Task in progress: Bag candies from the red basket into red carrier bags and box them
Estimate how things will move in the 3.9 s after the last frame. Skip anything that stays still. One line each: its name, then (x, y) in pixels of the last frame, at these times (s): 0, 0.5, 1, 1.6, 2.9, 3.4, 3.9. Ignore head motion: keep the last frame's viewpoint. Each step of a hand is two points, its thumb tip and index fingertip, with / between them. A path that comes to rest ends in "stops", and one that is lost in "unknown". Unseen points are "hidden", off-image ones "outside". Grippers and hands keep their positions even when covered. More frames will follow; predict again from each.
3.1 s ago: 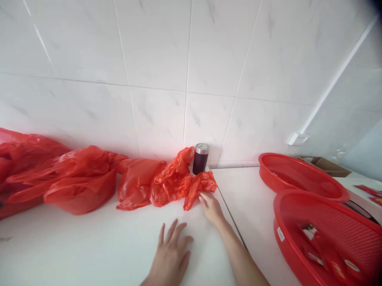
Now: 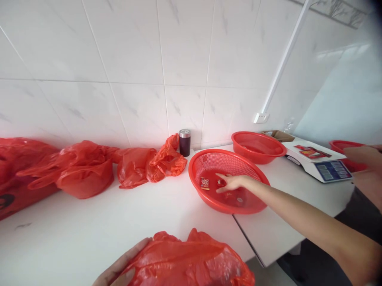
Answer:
small red carrier bag: hidden hidden hidden (166, 227) (140, 226) (166, 232) (163, 230)
handful of red wrapped candies: (210, 183) (208, 178) (207, 176) (180, 201) (165, 208) (168, 221) (170, 220)
handful of red wrapped candies: (236, 199) (236, 199) (236, 199) (236, 199) (236, 199) (236, 199) (218, 189)
right hand: (218, 191)/(217, 172) (205, 186)/(203, 180) (203, 182)/(200, 182) (179, 209)/(171, 208) (189, 212)/(180, 198) (234, 204)/(224, 181) (222, 197)/(219, 194)

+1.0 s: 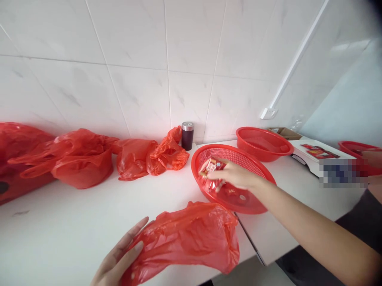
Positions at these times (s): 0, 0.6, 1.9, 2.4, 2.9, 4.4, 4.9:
small red carrier bag: hidden (166, 224) (139, 224) (167, 231) (163, 228) hidden hidden
handful of red wrapped candies: (212, 173) (180, 202) (158, 211) (161, 223) (170, 220) hidden hidden
handful of red wrapped candies: (236, 194) (236, 194) (236, 194) (236, 194) (223, 187) hidden hidden
right hand: (208, 179)/(203, 178) (181, 207)/(173, 206) (191, 209)/(182, 194) (237, 202)/(227, 178) (224, 194)/(221, 190) unknown

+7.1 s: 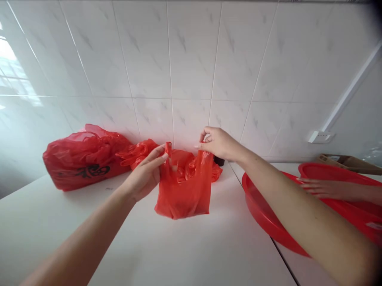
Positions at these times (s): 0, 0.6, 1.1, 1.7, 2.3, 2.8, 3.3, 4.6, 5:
small red carrier bag: (184, 191) (146, 198) (161, 196) (152, 212) (157, 213) (90, 205) (153, 220) (152, 216) (144, 220)
left hand: (170, 151)/(174, 144) (175, 157)/(173, 172) (166, 176)/(173, 177) (133, 202)/(135, 214) (161, 212)/(170, 203) (98, 193)/(104, 187) (163, 218)/(164, 207) (148, 214)/(147, 199) (120, 242)/(111, 267)
right hand: (194, 145)/(202, 142) (181, 162)/(183, 163) (175, 166)/(170, 165) (189, 187)/(197, 195) (196, 193)/(199, 186) (199, 200)/(200, 201) (170, 207)/(170, 211) (165, 194)/(170, 188) (164, 175)/(165, 180)

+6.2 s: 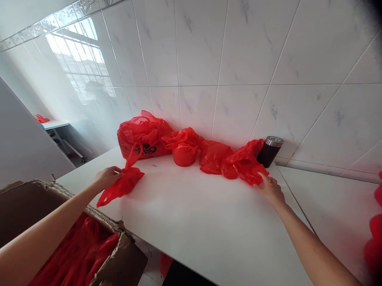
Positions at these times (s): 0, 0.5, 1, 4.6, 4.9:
small red carrier bag: (122, 184) (172, 188) stops
small red carrier bag: (251, 168) (256, 162) (247, 196) hidden hidden
handful of red wrapped candies: hidden outside outside (288, 203) (297, 195)
left hand: (127, 172)/(124, 174) (183, 175)/(182, 168) (229, 179)/(223, 181) unknown
right hand: (256, 184)/(258, 177) (265, 175)/(264, 174) (299, 208)/(300, 209) (282, 211)/(279, 195) (294, 204)/(289, 195)

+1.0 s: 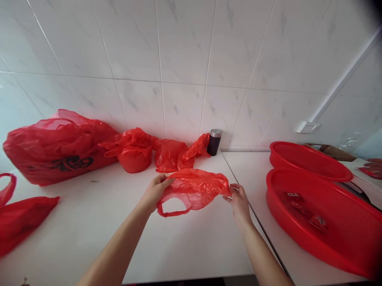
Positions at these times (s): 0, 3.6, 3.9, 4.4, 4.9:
small red carrier bag: (194, 188) hidden hidden hidden (229, 233)
handful of red wrapped candies: (297, 202) (226, 182) (230, 174) (229, 179) (227, 184)
right hand: (231, 184)/(233, 185) (225, 190)/(223, 177) (231, 181)/(228, 175) unknown

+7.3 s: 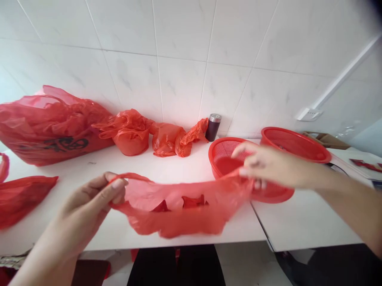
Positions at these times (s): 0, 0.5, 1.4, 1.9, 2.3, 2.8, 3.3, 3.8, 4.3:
small red carrier bag: (182, 207) (183, 191) (157, 191) (161, 199) (154, 199) (159, 199) (166, 185) (168, 189) (172, 186)
left hand: (125, 183)/(119, 195) (151, 130)/(162, 131) (166, 169)/(169, 173) (160, 168)/(170, 163) (129, 190)/(131, 203) (143, 177)/(147, 184) (151, 168)/(152, 172) (152, 186)/(156, 186) (158, 181)/(159, 172)
right hand: (241, 178)/(233, 168) (218, 132)/(220, 121) (175, 151)/(169, 149) (168, 163)/(168, 172) (191, 168)/(195, 178) (164, 179)/(167, 174) (176, 165)/(180, 162) (179, 180)/(180, 178) (178, 166)/(181, 170)

